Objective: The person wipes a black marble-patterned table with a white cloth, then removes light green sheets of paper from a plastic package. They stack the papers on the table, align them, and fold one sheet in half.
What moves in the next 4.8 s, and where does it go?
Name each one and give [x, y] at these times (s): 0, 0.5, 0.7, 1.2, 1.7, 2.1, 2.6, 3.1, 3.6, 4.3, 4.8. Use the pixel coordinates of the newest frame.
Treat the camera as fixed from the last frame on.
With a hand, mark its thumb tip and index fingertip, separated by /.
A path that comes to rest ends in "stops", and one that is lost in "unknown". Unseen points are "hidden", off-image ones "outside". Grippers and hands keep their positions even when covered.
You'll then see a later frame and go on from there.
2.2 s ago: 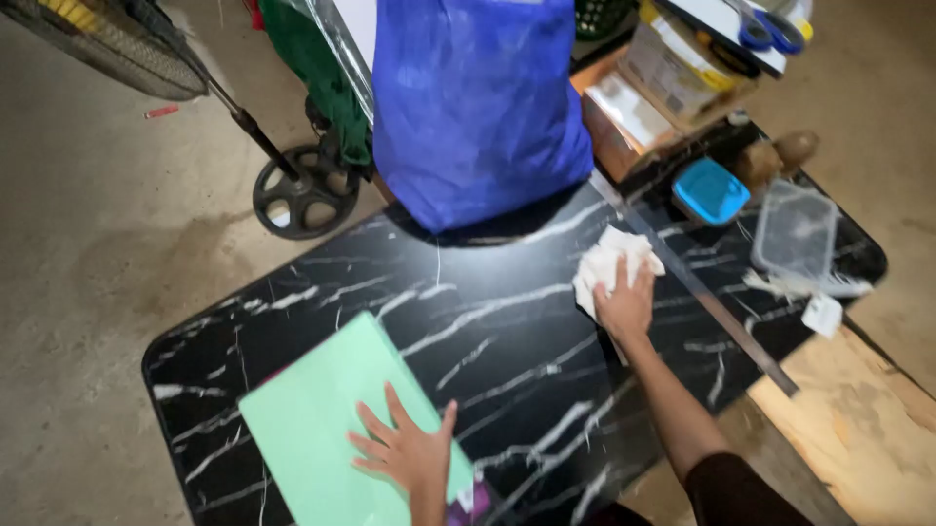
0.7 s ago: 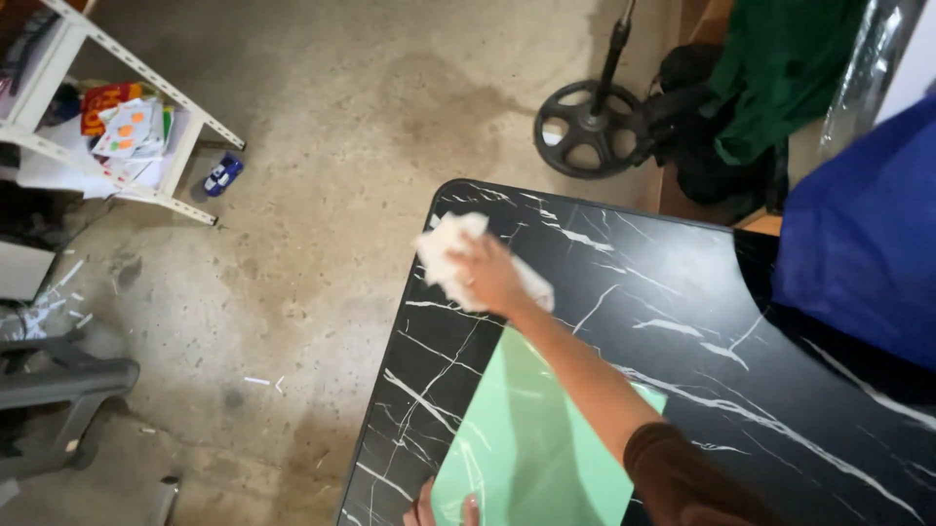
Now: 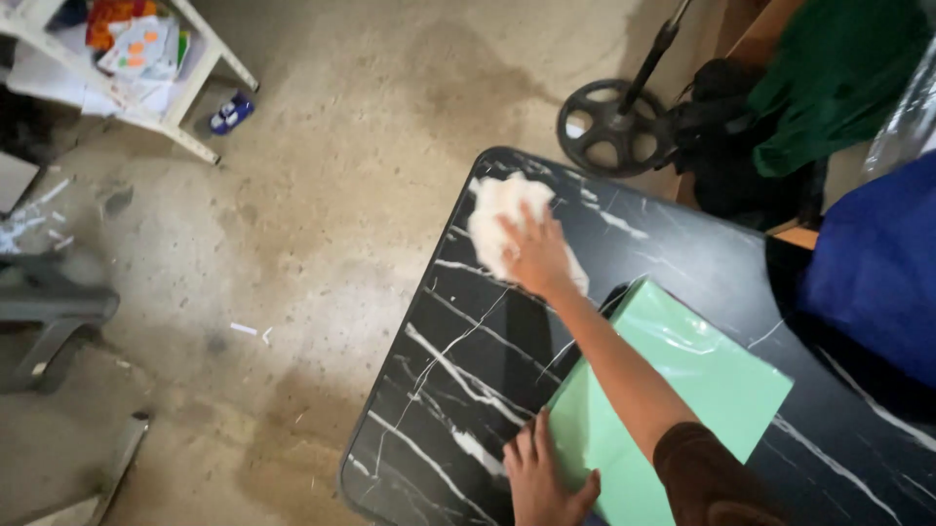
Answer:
white cloth: [512, 226] [449, 416] [494, 480] outside [748, 477] [690, 428] outside outside [400, 478] outside [826, 425]
plastic package of colored paper: [661, 405] [673, 446] [673, 446] [677, 444] [646, 423] [583, 379] [580, 366] [574, 347] [576, 342] [570, 348] [564, 336]
left hand: [596, 477]/[539, 415] outside/[555, 523] [497, 476]/[505, 445] [589, 453]/[558, 396] [581, 401]/[561, 355] [520, 358]/[503, 328] [519, 348]/[500, 320] [511, 339]/[498, 310] [509, 335]/[500, 306] [505, 341]/[496, 314] [500, 340]/[491, 319]
right hand: [504, 253]/[500, 219] [463, 433]/[440, 413] [512, 496]/[505, 471] outside [669, 486]/[696, 460] [658, 466]/[657, 419] outside outside/[588, 517] [427, 511]/[425, 472] outside [785, 440]/[813, 420]

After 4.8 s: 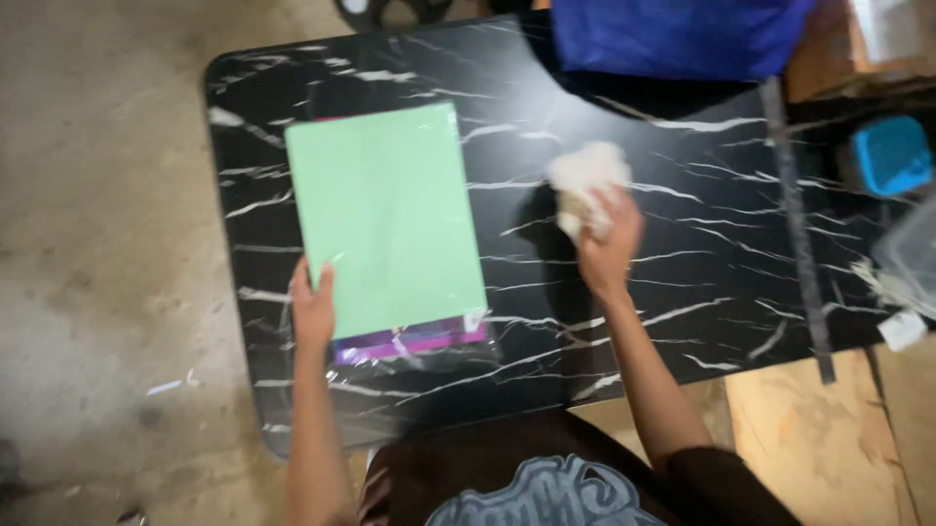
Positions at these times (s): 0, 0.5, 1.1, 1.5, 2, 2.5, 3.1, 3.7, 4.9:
white cloth: [588, 187] [732, 148] [644, 272] [418, 369] [244, 268] [264, 212] stops
plastic package of colored paper: [388, 234] [388, 243] [400, 200] [400, 200] [400, 200] [400, 200] [383, 185] stops
left hand: [326, 268]/[314, 255] [331, 271]/[314, 258] [320, 295]/[319, 281] [321, 307]/[319, 291] [245, 347]/[238, 324] [323, 289]/[301, 259] [342, 290]/[329, 258] [400, 276]/[386, 252] [418, 345]/[422, 336]
right hand: [587, 219]/[596, 190] [692, 158]/[724, 141] [630, 301]/[634, 276] [453, 399]/[417, 375] [238, 321]/[243, 270] [404, 278]/[417, 231] [441, 274]/[424, 222] [441, 322]/[431, 299] [492, 316]/[489, 303]

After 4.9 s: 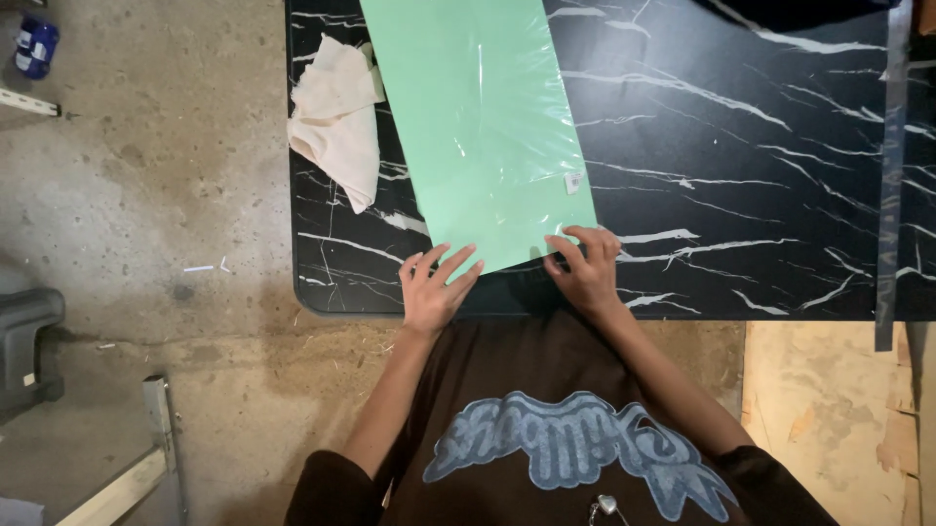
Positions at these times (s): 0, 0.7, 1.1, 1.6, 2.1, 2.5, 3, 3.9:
light green paper sheet: [493, 168] [519, 235] [724, 323] [728, 161] [696, 165] [675, 163] [685, 161] [685, 153]
left hand: [473, 273]/[479, 264] [491, 333]/[498, 324] [627, 343]/[624, 322] [493, 212]/[476, 175] [419, 203]/[448, 173] [410, 210]/[435, 184] [428, 204]/[438, 184] [464, 291]/[457, 282]
right hand: [548, 256]/[551, 240] [599, 289]/[603, 283] [688, 307]/[698, 268] [767, 209]/[758, 218] [737, 208]/[730, 209] [721, 202]/[715, 202] stops

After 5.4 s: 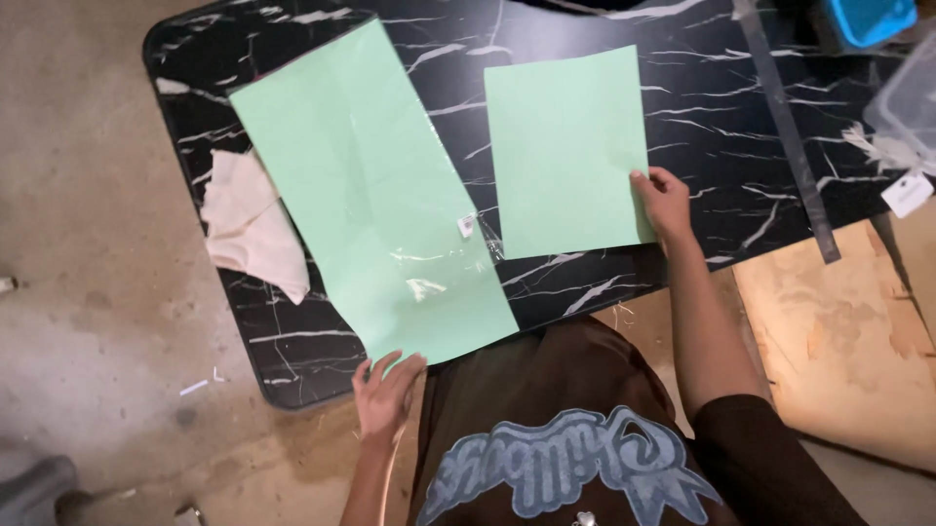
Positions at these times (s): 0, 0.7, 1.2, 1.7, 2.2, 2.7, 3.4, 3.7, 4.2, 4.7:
light green paper sheet: [569, 153] [567, 176] [611, 66] [504, 102] hidden hidden hidden hidden hidden hidden
light green paper sheet: [407, 256] [482, 331] [625, 211] [570, 157] [564, 158] [565, 163] [574, 148] [574, 148] hidden hidden
light green paper sheet: hidden hidden hidden hidden hidden [388, 196] [408, 282] [411, 309] [565, 140] [558, 150]
left hand: [416, 372]/[421, 360] [441, 391]/[462, 372] [527, 99]/[527, 84] [418, 172]/[409, 142] [375, 271]/[372, 257] [380, 287]/[375, 286] [425, 410]/[417, 410] [417, 433]/[408, 405] [518, 155]/[482, 125] [509, 176]/[500, 163]
right hand: [636, 174]/[633, 177] [619, 189]/[628, 174] [660, 194]/[645, 167] [632, 175]/[639, 161] [634, 178]/[645, 154] [628, 183]/[658, 151] [499, 288]/[493, 256] [487, 289]/[502, 238] [638, 173]/[637, 172] [613, 182]/[652, 163]

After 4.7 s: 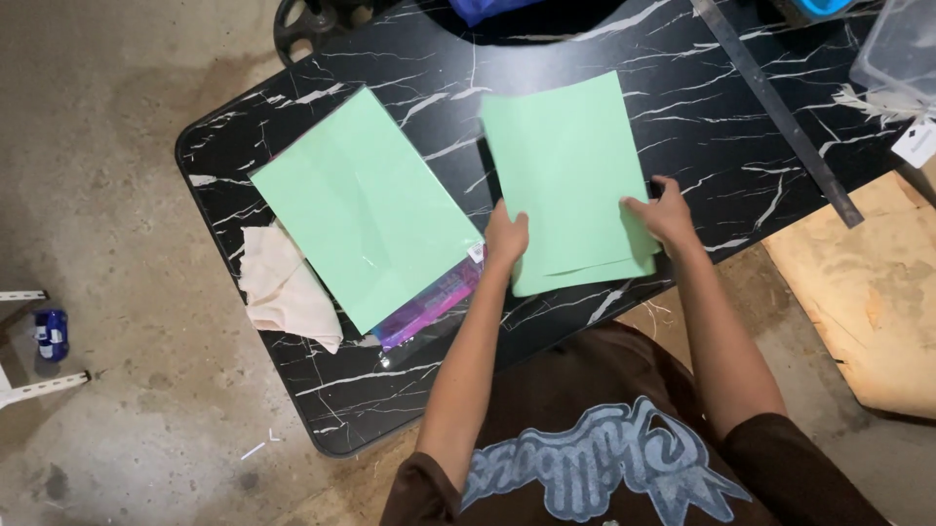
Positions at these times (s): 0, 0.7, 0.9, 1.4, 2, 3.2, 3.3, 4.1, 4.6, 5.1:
light green paper sheet: [566, 178] [619, 141] [633, 139] [591, 180] [591, 174] [543, 109] [543, 106] hidden hidden hidden
light green paper sheet: hidden hidden hidden hidden [396, 251] [591, 210] [585, 206] [586, 194] [593, 187] [593, 191]
left hand: [523, 212]/[512, 199] [527, 203]/[511, 178] [433, 276]/[427, 250] [382, 314]/[381, 300] [413, 351]/[411, 347] [532, 135]/[530, 126] [533, 132]/[529, 125] [400, 319]/[384, 297] [394, 313]/[389, 307] [372, 298]/[335, 290]
right hand: [626, 201]/[662, 175] [625, 184]/[635, 167] [633, 187]/[649, 171] [628, 196]/[636, 192] [629, 191]/[634, 186] [658, 177]/[644, 182] [631, 194]/[635, 191] [635, 201]/[629, 208] [644, 197]/[642, 199] [642, 198]/[635, 202]

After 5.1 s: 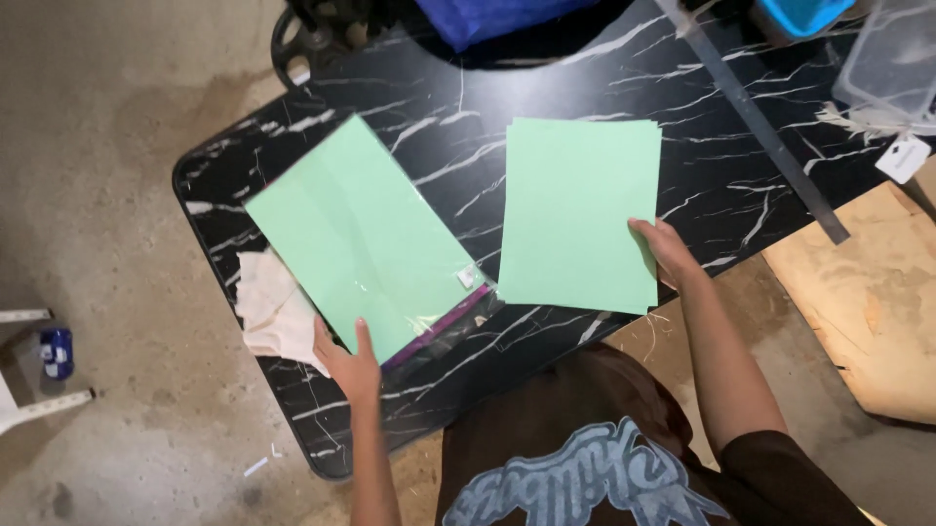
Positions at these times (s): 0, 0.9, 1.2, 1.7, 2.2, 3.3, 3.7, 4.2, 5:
plastic package of colored paper: [366, 243] [390, 255] [422, 244] [416, 240] [430, 227] stops
light green paper sheet: [581, 215] [620, 202] [607, 197] [607, 195] [612, 186] [617, 191] [615, 189] [621, 183] [629, 96]
light green paper sheet: hidden hidden hidden hidden hidden [431, 244] [433, 255] [462, 322] [631, 264]
left hand: [364, 323]/[327, 315] [386, 291]/[339, 291] [415, 276]/[374, 270] [412, 279]/[358, 273] [454, 340]/[436, 332] [439, 336]/[436, 327] [446, 348]/[443, 338] [454, 440]/[455, 422] [573, 151]/[555, 141]
right hand: [628, 222]/[622, 225] [667, 204]/[667, 195] [658, 191]/[660, 175] [661, 189]/[664, 174] [674, 181]/[677, 168] [676, 175]/[671, 174] [681, 164]/[670, 169] [686, 160]/[677, 166] [670, 174]/[663, 169]

